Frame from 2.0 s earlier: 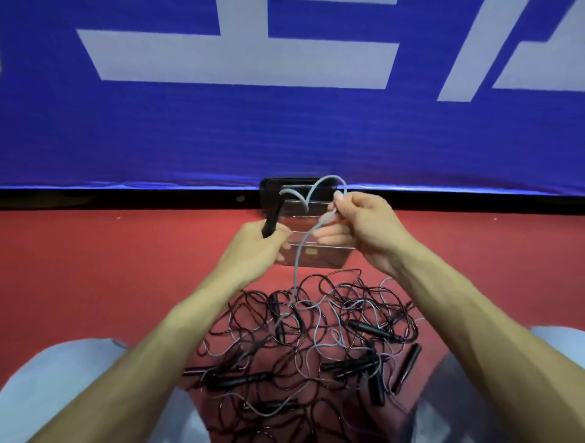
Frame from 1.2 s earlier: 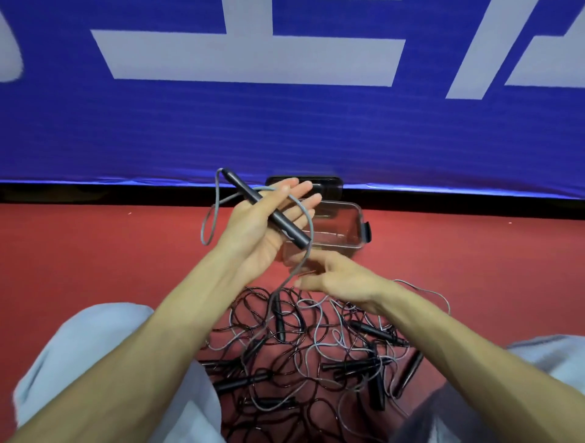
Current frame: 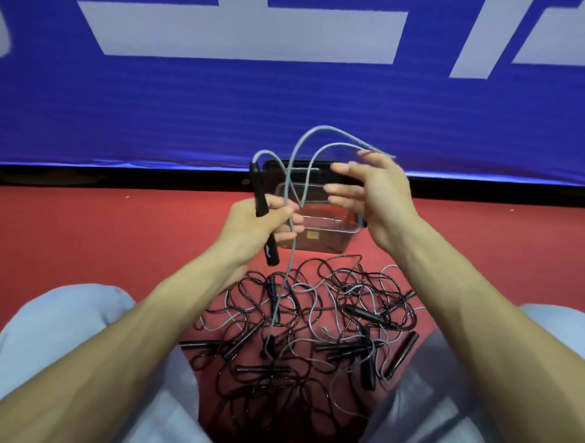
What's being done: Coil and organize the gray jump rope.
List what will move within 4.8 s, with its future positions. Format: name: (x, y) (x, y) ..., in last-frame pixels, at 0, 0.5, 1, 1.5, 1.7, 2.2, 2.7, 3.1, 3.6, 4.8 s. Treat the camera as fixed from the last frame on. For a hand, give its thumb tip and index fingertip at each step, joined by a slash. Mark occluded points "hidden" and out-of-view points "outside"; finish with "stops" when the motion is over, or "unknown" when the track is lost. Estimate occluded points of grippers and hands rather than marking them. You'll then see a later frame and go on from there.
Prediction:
gray jump rope with black handles: (262, 211) (210, 173) (269, 220) (270, 216) (248, 201) (220, 184) (221, 189) (222, 198) (294, 246) (243, 201)
left hand: (289, 210)/(295, 211) (232, 148)/(235, 148) (296, 229)/(307, 216) (296, 213)/(300, 211) (272, 189)/(277, 189) (239, 171)/(239, 179) (227, 147)/(243, 154) (226, 160)/(243, 170) (320, 253)/(331, 252) (259, 169)/(278, 172)
right hand: (345, 168)/(351, 156) (281, 238)/(277, 245) (345, 141)/(338, 146) (342, 172)/(326, 166) (319, 211)/(296, 204) (311, 192)/(297, 212) (282, 260)/(279, 259) (331, 165)/(318, 167) (357, 143)/(353, 133) (324, 176)/(316, 172)

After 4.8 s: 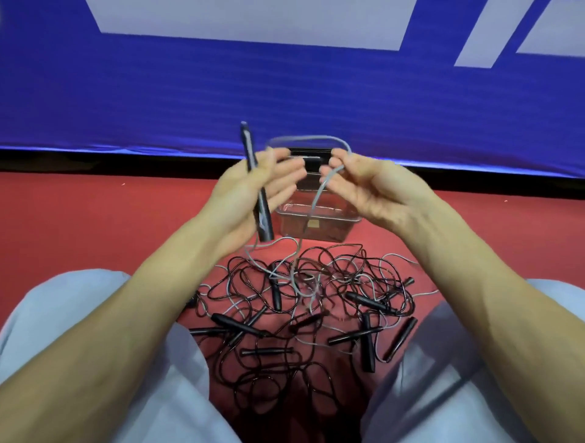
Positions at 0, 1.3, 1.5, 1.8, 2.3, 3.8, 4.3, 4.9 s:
gray jump rope with black handles: (257, 185) (222, 176) (229, 181) (278, 212) (298, 219) (300, 225) (318, 228) (287, 190)
left hand: (274, 152)/(292, 155) (223, 131)/(235, 132) (228, 139)/(249, 145) (297, 184)/(307, 187) (327, 210)/(330, 209) (321, 231)/(337, 225) (334, 212)/(346, 233) (299, 193)/(283, 204)
right hand: (338, 160)/(331, 156) (295, 244)/(297, 253) (307, 201)/(304, 207) (353, 138)/(344, 144) (372, 131)/(356, 135) (351, 145)/(341, 144) (384, 130)/(379, 122) (344, 147)/(338, 170)

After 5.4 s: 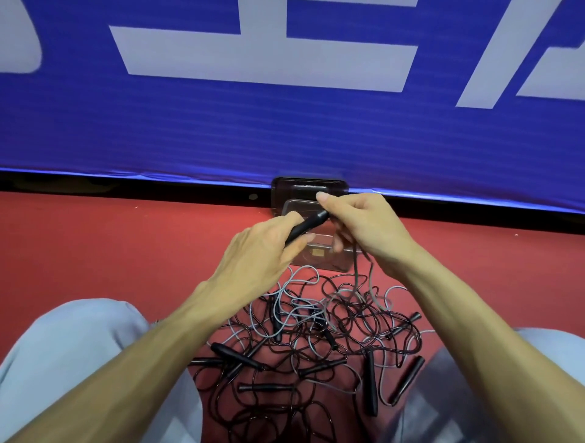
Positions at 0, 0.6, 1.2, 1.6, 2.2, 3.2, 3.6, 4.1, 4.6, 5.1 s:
gray jump rope with black handles: (298, 231) (302, 225) (282, 198) (248, 188) (253, 187) (322, 245) (268, 194) (283, 234) (319, 265) (310, 225)
left hand: (312, 234)/(297, 237) (309, 233)/(304, 233) (300, 200)/(282, 226) (265, 179)/(272, 205) (265, 184)/(263, 206) (305, 267)/(321, 263) (258, 197)/(276, 204) (281, 209)/(261, 253) (331, 293)/(302, 283) (305, 239)/(313, 213)
right hand: (318, 191)/(333, 232) (347, 176)/(351, 201) (321, 181)/(326, 226) (292, 248)/(303, 253) (315, 240)/(318, 244) (333, 206)/(343, 207) (305, 251)/(320, 275) (302, 231)/(303, 232) (316, 228)/(321, 216) (346, 223)/(338, 216)

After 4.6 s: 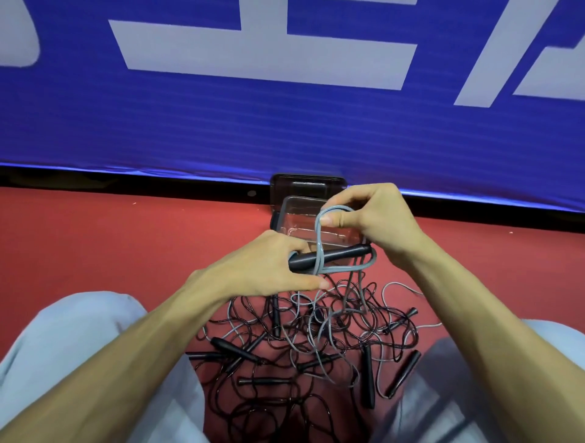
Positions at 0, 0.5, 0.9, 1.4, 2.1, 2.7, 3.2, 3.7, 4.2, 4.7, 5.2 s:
gray jump rope with black handles: (320, 258) (311, 220) (287, 201) (280, 233) (322, 246) (291, 207) (284, 237) (317, 258) (300, 201) (279, 213) (305, 259)
left hand: (331, 286)/(303, 277) (306, 234)/(314, 209) (271, 213)/(292, 187) (285, 259)/(281, 238) (309, 266)/(320, 245) (287, 218)/(290, 214) (284, 257)/(278, 233) (319, 274)/(303, 258) (298, 207)/(303, 174) (287, 229)/(277, 211) (322, 278)/(306, 245)
right hand: (317, 222)/(322, 211) (346, 218)/(338, 211) (308, 255)/(321, 275) (302, 233)/(307, 241) (334, 201)/(335, 202) (304, 262)/(323, 272) (313, 235)/(304, 237) (321, 228)/(331, 201) (327, 194)/(317, 225) (319, 255)/(319, 261) (306, 238)/(306, 228)

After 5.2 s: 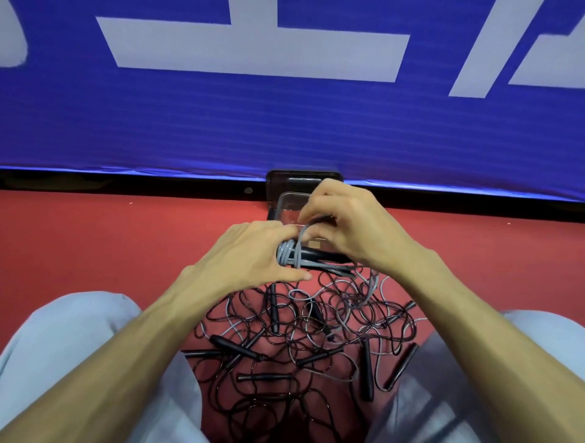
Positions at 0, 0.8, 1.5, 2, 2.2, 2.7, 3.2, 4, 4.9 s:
gray jump rope with black handles: (298, 255) (268, 187) (290, 244) (304, 249) (304, 225) (278, 214) (276, 207) (301, 247) (261, 206)
left hand: (315, 273)/(300, 241) (267, 189)/(271, 178) (289, 258)/(299, 237) (314, 263)/(304, 255) (306, 230)/(309, 233) (281, 202)/(294, 188) (288, 216)/(278, 201) (314, 255)/(309, 241) (276, 212)/(264, 199)
right hand: (298, 234)/(298, 223) (300, 220)/(313, 239) (299, 229)/(296, 224) (306, 231)/(312, 222) (320, 210)/(315, 211) (305, 213)/(320, 248) (314, 241)/(317, 246) (307, 226)/(325, 217) (303, 240)/(313, 246)

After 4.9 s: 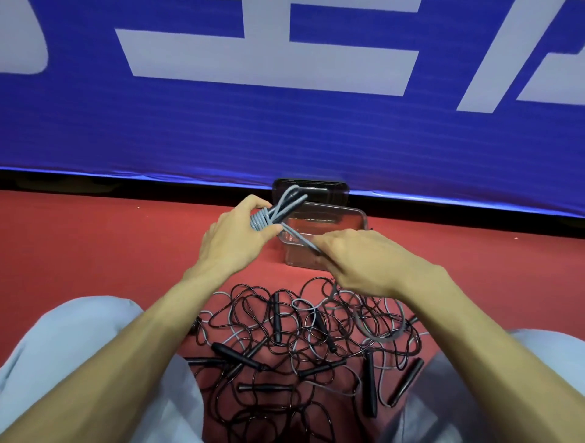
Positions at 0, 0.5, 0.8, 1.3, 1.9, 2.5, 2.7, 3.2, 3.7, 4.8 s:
gray jump rope with black handles: (270, 216) (305, 268) (310, 267) (295, 246) (273, 217) (274, 217) (291, 245) (307, 261) (220, 195) (295, 261)
left hand: (284, 222)/(272, 208) (322, 285)/(318, 250) (323, 277)/(322, 262) (300, 258)/(307, 246) (282, 198)/(282, 192) (288, 220)/(281, 199) (303, 253)/(304, 224) (326, 270)/(321, 239) (224, 164)/(239, 184) (305, 266)/(302, 246)
right hand: (311, 251)/(320, 257) (314, 240)/(316, 235) (324, 229)/(326, 231) (325, 242)/(335, 248) (310, 248)/(326, 250) (307, 261)/(335, 264) (309, 263)/(328, 263) (322, 230)/(323, 226) (323, 250)/(340, 265) (326, 244)/(343, 155)

